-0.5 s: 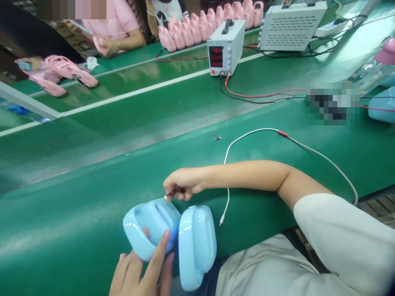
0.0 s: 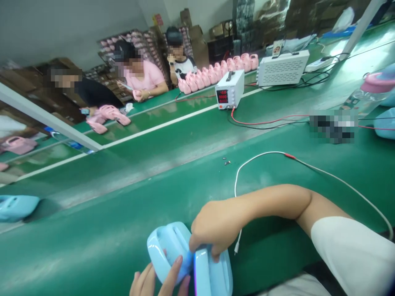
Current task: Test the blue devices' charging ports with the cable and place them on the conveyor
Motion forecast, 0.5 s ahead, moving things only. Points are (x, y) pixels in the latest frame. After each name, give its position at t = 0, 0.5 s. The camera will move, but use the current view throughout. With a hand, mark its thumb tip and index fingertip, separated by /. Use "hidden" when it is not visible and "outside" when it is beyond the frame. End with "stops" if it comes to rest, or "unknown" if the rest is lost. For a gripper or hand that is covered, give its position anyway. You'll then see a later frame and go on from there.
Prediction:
light blue handled device: (213, 271) (196, 134)
right hand: (217, 261)/(205, 257) (198, 131)/(202, 129)

